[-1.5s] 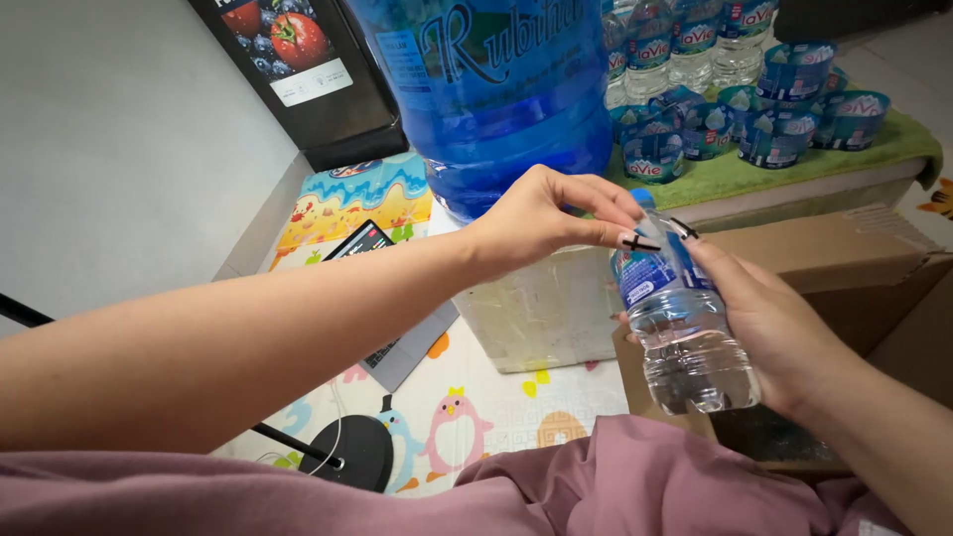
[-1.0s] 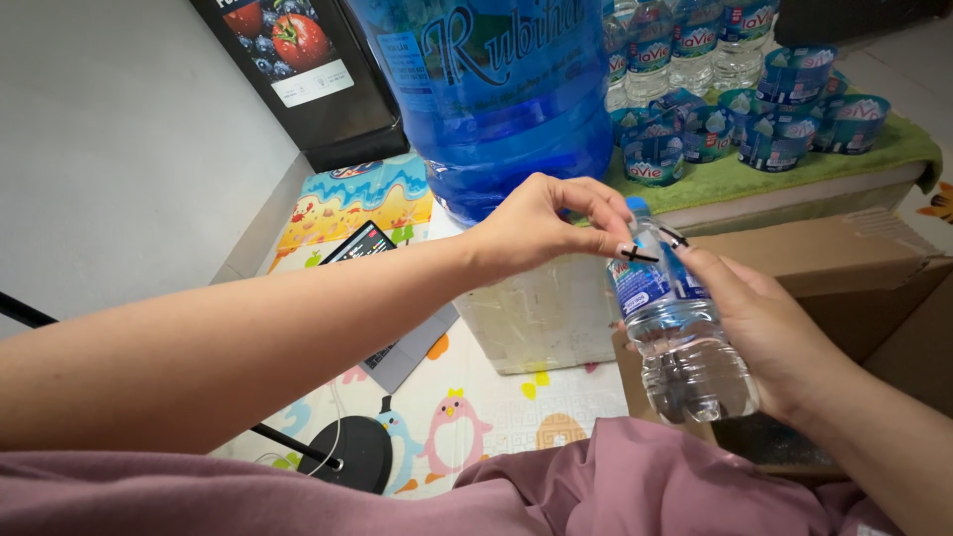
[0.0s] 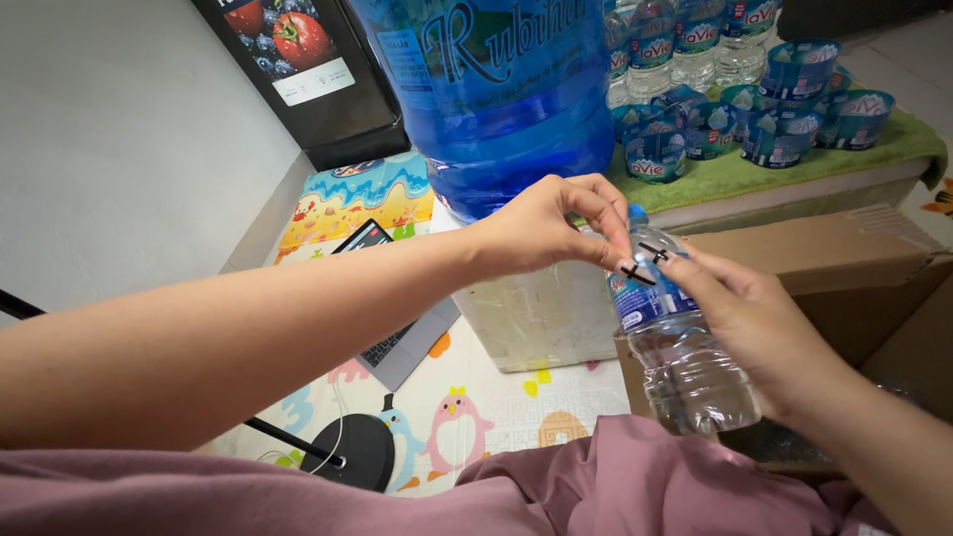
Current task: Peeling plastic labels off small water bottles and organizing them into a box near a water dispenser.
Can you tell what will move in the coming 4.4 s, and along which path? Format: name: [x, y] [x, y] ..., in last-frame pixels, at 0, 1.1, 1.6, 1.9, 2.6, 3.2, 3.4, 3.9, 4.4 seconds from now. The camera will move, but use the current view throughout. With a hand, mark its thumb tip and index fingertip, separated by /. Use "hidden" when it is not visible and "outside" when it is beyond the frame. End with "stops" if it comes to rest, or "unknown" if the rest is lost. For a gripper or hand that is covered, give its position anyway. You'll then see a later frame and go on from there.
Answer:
labeled water bottle with blue cap: [672, 326] [667, 329] [667, 327] [668, 311] [655, 319] [650, 310] [647, 286] [648, 285] [638, 297]
left hand: [626, 266]/[627, 254] [629, 273]/[626, 261] [645, 275]/[620, 239] [655, 255]/[623, 210] [669, 259]/[671, 267] [673, 255]/[673, 261] [666, 218]/[659, 232] [620, 163]/[641, 223] [651, 226]/[653, 233]
right hand: [663, 263]/[643, 249] [659, 268]/[650, 243] [678, 244]/[645, 252] [678, 235]/[632, 252] [646, 292]/[626, 252] [644, 279]/[627, 252] [640, 244]/[623, 211] [637, 265]/[648, 195] [624, 275]/[645, 212]

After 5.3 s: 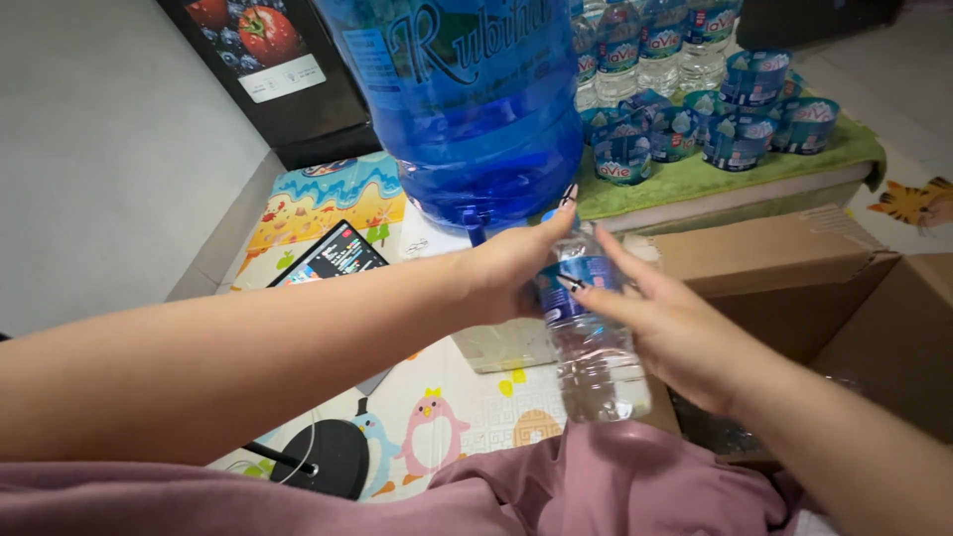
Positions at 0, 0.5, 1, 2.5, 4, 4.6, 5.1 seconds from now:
labeled water bottle with blue cap: [590, 320] [747, 293] outside outside outside stops
left hand: [575, 204]/[595, 247] [648, 187]/[661, 209] outside [723, 37]/[721, 38] [873, 8]/outside [804, 369]/[812, 341] [741, 392]/[756, 368]
right hand: [577, 296]/[596, 224] [774, 227]/[671, 235] outside/[897, 35] [764, 49]/[784, 34] [900, 132]/[886, 129] [907, 369]/[879, 353] [808, 401]/[783, 350]

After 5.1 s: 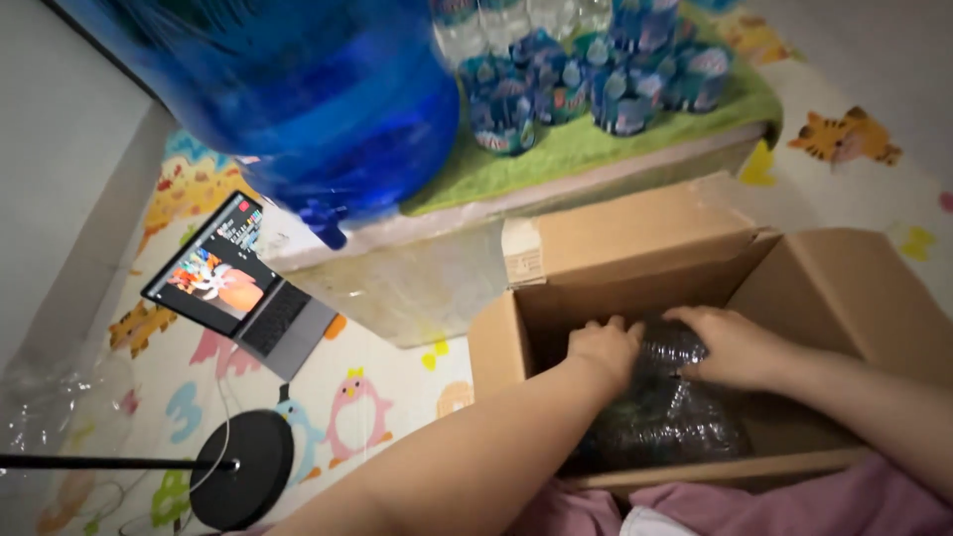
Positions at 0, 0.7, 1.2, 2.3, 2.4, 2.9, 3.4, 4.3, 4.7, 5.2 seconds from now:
unlabeled clear plastic bottle: [670, 345] [668, 356] [651, 339] [348, 449] [313, 462] [312, 377] [318, 367] [330, 370] [319, 369] [302, 350]
blue bottle cap: hidden hidden [642, 299] [238, 306] [197, 288] [208, 185] [297, 225] [333, 275] [321, 228] [445, 179]
left hand: [616, 364]/[635, 335] [642, 377]/[640, 323] [663, 324]/[637, 293] outside/[351, 373] outside/[286, 411] [318, 505]/[331, 331] [290, 405]/[347, 307] [326, 399]/[350, 332] [296, 351]/[335, 310] [291, 344]/[311, 312]
right hand: [677, 367]/[662, 314] [685, 393]/[659, 319] [673, 359]/[652, 302] [257, 326]/[325, 288] [201, 307]/[300, 266] [237, 240]/[337, 238] [303, 238]/[335, 247] [329, 282]/[342, 283] [341, 232]/[328, 238] [446, 195]/[444, 163]

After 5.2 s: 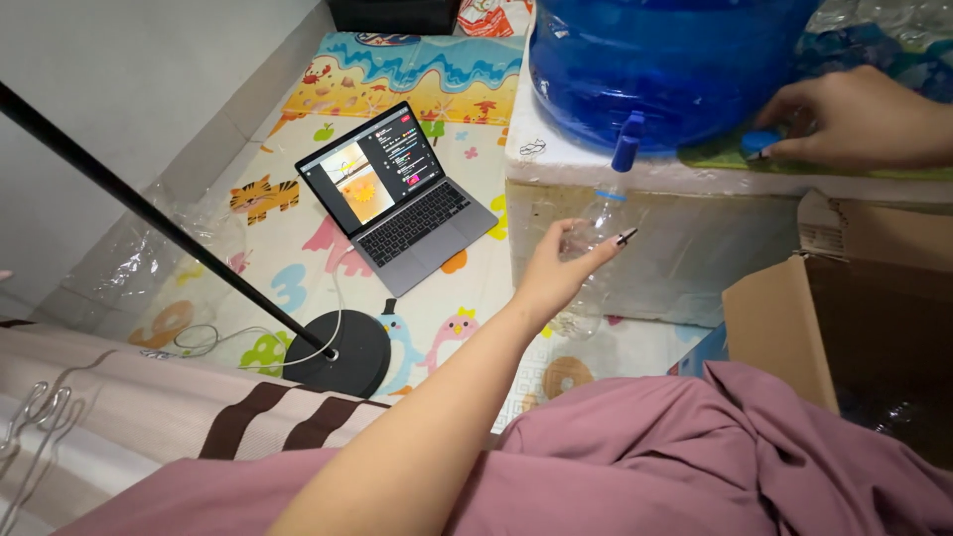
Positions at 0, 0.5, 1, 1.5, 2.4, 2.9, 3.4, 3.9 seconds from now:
unlabeled clear plastic bottle: [590, 256] [600, 239] [598, 225] [604, 218] [612, 225] [613, 223] [612, 222] [614, 214]
blue bottle cap: [761, 143] [740, 146] stops
left hand: [616, 242]/[590, 225] [626, 230]/[592, 205] [623, 225]/[588, 194] [631, 216]/[593, 185] [638, 215]/[607, 160] stops
right hand: [760, 158]/[762, 127] [730, 153]/[760, 125] [672, 115]/[657, 84] [645, 122]/[630, 109] [637, 131]/[622, 130] [636, 128]/[627, 123] stops

